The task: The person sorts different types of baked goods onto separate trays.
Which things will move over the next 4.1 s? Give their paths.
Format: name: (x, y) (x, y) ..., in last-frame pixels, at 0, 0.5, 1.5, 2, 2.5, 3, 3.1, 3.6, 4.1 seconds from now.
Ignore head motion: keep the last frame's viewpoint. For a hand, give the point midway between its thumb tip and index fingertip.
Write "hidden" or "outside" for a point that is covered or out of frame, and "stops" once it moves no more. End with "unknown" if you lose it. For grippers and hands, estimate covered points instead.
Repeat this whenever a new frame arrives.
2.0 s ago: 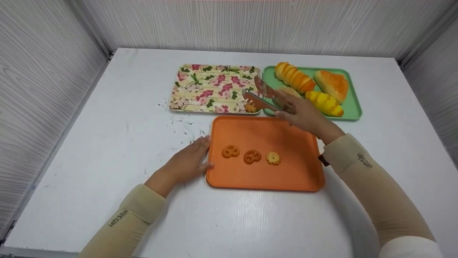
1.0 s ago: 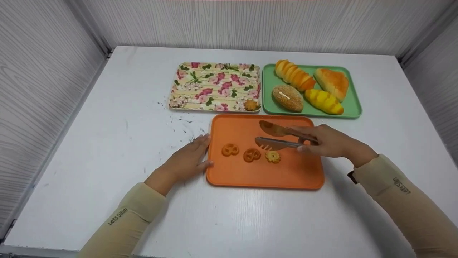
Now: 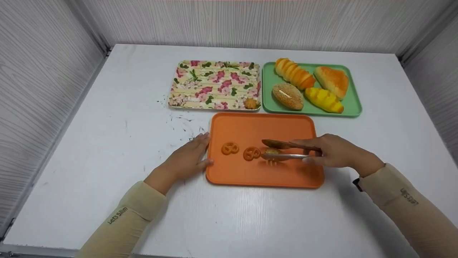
metal serving tongs: (292, 150) (289, 144) (267, 95) (262, 90) (260, 90) (258, 86) (258, 85) (260, 91) (266, 114)
pale round scalloped cookie: (272, 153) (269, 147) hidden hidden hidden hidden hidden (251, 91) (251, 91)
right hand: (293, 149) (290, 142) (267, 95) (262, 88) (260, 89) (260, 87) (260, 87) (263, 92) (267, 113)

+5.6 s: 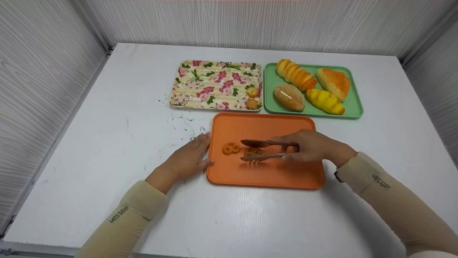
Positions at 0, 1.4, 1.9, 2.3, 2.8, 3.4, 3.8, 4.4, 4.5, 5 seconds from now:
metal serving tongs: (270, 150) (265, 128) (254, 108) (249, 102) (247, 100) (247, 99) (246, 111) (248, 135) (248, 138) (249, 144)
darker pretzel-shaped cookie: (253, 153) (246, 131) (236, 109) (234, 104) stops
right hand: (272, 146) (265, 126) (253, 105) (248, 101) (248, 99) (249, 98) (249, 110) (248, 132) (249, 134) (249, 140)

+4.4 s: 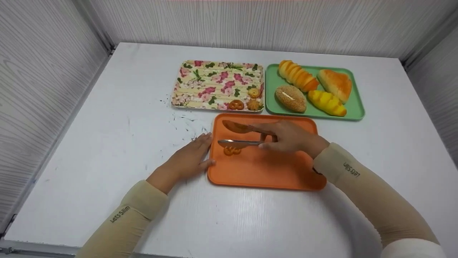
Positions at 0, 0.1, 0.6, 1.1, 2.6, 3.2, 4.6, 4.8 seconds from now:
metal serving tongs: (249, 136) (250, 139) (250, 145) (250, 144) (252, 139) (256, 112) (252, 91) (253, 88)
golden pretzel-shaped cookie: (232, 150) (232, 150) (232, 150) (232, 149) (232, 143) (238, 112) (237, 93) (238, 94)
right hand: (250, 133) (251, 135) (251, 141) (251, 141) (253, 136) (256, 112) (254, 91) (254, 89)

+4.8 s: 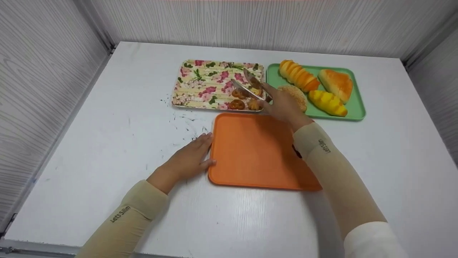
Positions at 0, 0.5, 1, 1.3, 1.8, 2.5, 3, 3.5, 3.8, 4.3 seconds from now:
metal serving tongs: (254, 88) (258, 83) (280, 76) (296, 73) (328, 72) (360, 83) (378, 94) (385, 103) (383, 107) (380, 108)
right hand: (255, 88) (262, 85) (281, 76) (298, 73) (328, 72) (360, 81) (377, 91) (385, 100) (384, 103) (382, 105)

